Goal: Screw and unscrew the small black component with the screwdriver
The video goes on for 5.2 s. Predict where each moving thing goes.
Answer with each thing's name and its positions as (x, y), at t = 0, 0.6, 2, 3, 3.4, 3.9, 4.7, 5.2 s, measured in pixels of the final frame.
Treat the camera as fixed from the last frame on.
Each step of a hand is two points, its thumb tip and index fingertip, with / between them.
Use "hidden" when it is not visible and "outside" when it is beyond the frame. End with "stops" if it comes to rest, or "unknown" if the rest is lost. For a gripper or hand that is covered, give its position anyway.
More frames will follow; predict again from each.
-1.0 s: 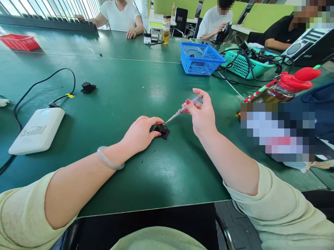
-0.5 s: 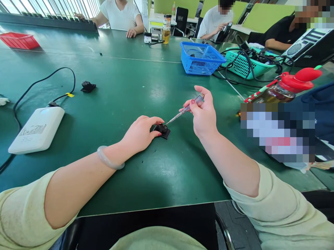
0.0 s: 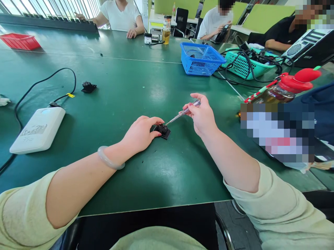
right hand: (189, 105)/(191, 96) (186, 106)/(190, 98) (188, 105)/(192, 99) (187, 106)/(191, 104) (193, 101)/(197, 97) (192, 98)/(196, 95) stops

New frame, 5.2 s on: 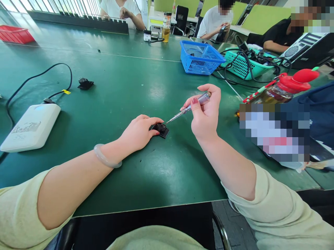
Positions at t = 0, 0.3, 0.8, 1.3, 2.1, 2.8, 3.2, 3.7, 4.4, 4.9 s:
clear-handled screwdriver: (188, 108) (188, 108) (185, 109) (183, 110) (181, 114) (183, 111) (184, 109) (176, 112) (172, 110) (179, 111)
right hand: (190, 97)/(196, 91) (189, 96)/(194, 91) (186, 97)/(193, 92) (188, 101)/(193, 95) (187, 108)/(191, 103) (185, 98)/(191, 94) (185, 95)/(192, 88) (169, 111)/(172, 90) (170, 113)/(170, 94) (175, 110)/(178, 91)

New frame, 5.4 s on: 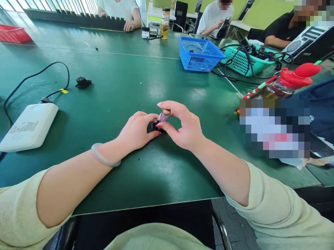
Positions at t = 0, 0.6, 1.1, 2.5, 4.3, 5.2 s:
clear-handled screwdriver: (163, 117) (165, 116) (173, 114) (176, 105) (175, 108) (174, 109)
small black component: (157, 127) (158, 127) (160, 127) (81, 97) stops
left hand: (158, 131)/(159, 124) (158, 132)/(159, 120) (159, 132)/(160, 119) (139, 118)/(128, 96) unknown
right hand: (160, 122)/(156, 107) (166, 117)/(156, 102) (171, 114)/(166, 102) (173, 102)/(183, 98) (173, 107)/(172, 86) (172, 108)/(172, 88)

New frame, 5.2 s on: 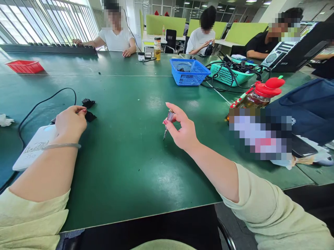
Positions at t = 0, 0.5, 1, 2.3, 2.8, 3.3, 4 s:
left hand: (84, 111)/(84, 110) (83, 111)/(81, 112) (85, 111)/(84, 111) (82, 116)/(88, 109) (87, 119)/(82, 111) unknown

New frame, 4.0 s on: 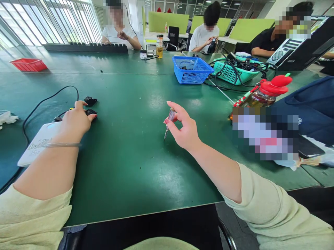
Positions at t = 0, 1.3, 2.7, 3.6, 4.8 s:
small black component: (91, 114) (138, 120) (158, 136) stops
left hand: (96, 115)/(84, 105) (138, 123)/(136, 111) (160, 141)/(160, 133) stops
right hand: (167, 121)/(165, 105) (165, 122)/(163, 103) (170, 122)/(169, 104) (165, 120)/(172, 101) (172, 122)/(173, 99)

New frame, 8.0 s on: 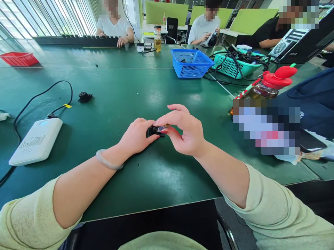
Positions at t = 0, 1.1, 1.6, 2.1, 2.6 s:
clear-handled screwdriver: (161, 129) (172, 120) (167, 125) stops
right hand: (169, 125)/(156, 127) (181, 117)/(171, 113) (175, 122)/(165, 121) (159, 140)/(146, 146) (173, 119)/(162, 116)

